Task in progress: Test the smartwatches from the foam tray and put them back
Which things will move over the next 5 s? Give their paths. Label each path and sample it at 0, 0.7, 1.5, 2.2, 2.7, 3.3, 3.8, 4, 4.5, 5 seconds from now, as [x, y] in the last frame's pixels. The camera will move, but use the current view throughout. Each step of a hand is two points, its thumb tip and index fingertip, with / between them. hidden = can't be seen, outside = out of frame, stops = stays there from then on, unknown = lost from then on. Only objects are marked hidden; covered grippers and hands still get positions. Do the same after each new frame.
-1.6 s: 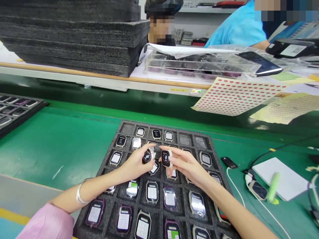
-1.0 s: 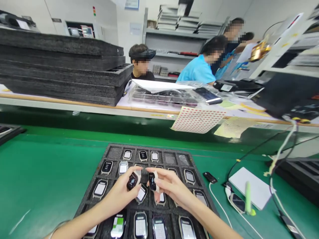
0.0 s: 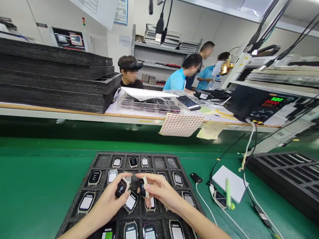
silver smartwatch: [122, 188] [124, 181] [125, 183] [124, 181] [123, 181] [119, 187] stops
silver smartwatch: [143, 187] [142, 179] [144, 180] [143, 182] [144, 182] [145, 185] stops
left hand: [130, 188]/[131, 174] [128, 182]/[129, 171] [126, 184]/[130, 170] [127, 180]/[129, 171] [126, 181]/[128, 171] [125, 188]/[128, 174] [126, 188]/[129, 175] [125, 190]/[128, 176] [128, 188]/[130, 175] [127, 187]/[128, 173]
right hand: [144, 186]/[136, 176] [145, 179]/[137, 169] [144, 179]/[138, 167] [144, 177]/[138, 169] [145, 176]/[138, 168] [145, 180]/[139, 171] stops

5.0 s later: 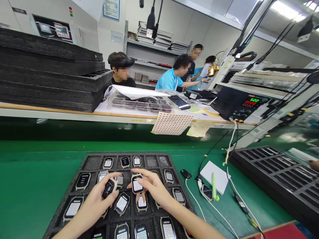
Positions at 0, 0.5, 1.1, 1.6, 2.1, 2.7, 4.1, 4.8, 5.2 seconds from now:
silver smartwatch: [110, 188] [109, 188] [115, 182] [116, 183] [127, 198] [131, 195] [131, 197] [131, 198] [130, 199]
left hand: [118, 187]/[120, 173] [118, 189]/[120, 174] [114, 187]/[120, 167] [117, 190]/[121, 168] [133, 212]/[132, 183] [137, 209]/[136, 180] [137, 213]/[136, 180] [136, 213]/[136, 181] [134, 211]/[134, 181]
right hand: [137, 179]/[132, 170] [137, 179]/[132, 169] [135, 173]/[131, 165] [135, 174]/[131, 165] [133, 194]/[125, 200] [138, 194]/[125, 194] [138, 194]/[127, 196] [136, 195]/[126, 197] [135, 194]/[124, 200]

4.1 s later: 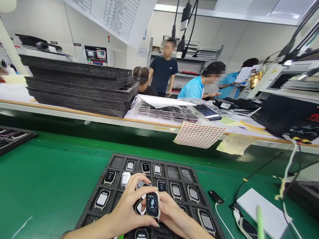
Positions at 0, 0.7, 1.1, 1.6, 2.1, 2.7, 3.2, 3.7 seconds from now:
silver smartwatch: [153, 204] [152, 205] [151, 206] [146, 194] [146, 196] [142, 190] [135, 184] [136, 184]
silver smartwatch: hidden hidden hidden [153, 180] [153, 180] [156, 181] [162, 184] [161, 184]
left hand: [157, 224]/[157, 189] [157, 224]/[157, 189] [155, 221]/[155, 189] [147, 202]/[148, 184] [147, 204]/[149, 187] [145, 199]/[144, 181] [140, 194]/[141, 174] [136, 192]/[141, 176]
right hand: [160, 203]/[148, 202] [158, 204]/[148, 204] [157, 202]/[145, 206] [149, 195]/[145, 192] [148, 196]/[146, 194] [155, 183]/[150, 175] [160, 179]/[157, 168] [163, 178]/[157, 168]

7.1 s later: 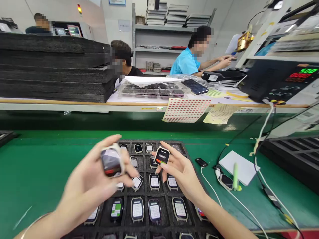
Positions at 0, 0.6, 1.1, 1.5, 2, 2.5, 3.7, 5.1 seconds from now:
silver smartwatch: [162, 157] [161, 164] [158, 163] [160, 166] [156, 166] [158, 165] [177, 146] [177, 146]
silver smartwatch: [138, 148] [138, 148] [138, 148] [138, 148] [138, 148] [138, 148] [138, 147] [123, 156]
right hand: [163, 162]/[162, 140] [160, 162]/[157, 147] [157, 169]/[155, 148] [160, 162]/[155, 150] [155, 173]/[153, 151] [157, 174]/[155, 151] [150, 152]/[149, 145] [151, 152]/[150, 139]

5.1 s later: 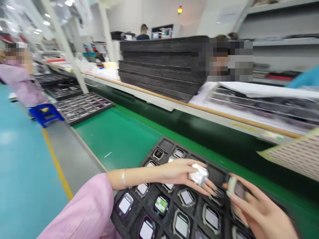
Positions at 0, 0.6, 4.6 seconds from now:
silver smartwatch: [198, 175] [200, 182] [232, 205]
silver smartwatch: [238, 191] [240, 197] [262, 218]
left hand: [204, 174]/[209, 172] [205, 187]/[210, 177] [228, 222]/[231, 175]
right hand: [229, 193]/[230, 174] [228, 200]/[230, 180] [258, 225]/[253, 191]

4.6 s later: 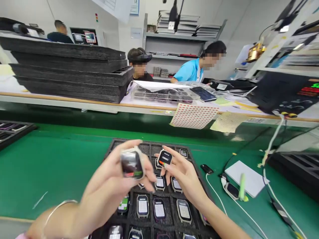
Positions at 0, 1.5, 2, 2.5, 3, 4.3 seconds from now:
silver smartwatch: [132, 164] hidden hidden [145, 169] [146, 163] [142, 164]
silver smartwatch: [164, 159] [164, 167] [163, 171] [164, 167] [166, 160] [164, 168]
right hand: [166, 163]/[164, 145] [166, 160]/[160, 156] [165, 166]/[157, 159] [164, 169]/[160, 154] [167, 161]/[163, 149] [165, 164]/[160, 157]

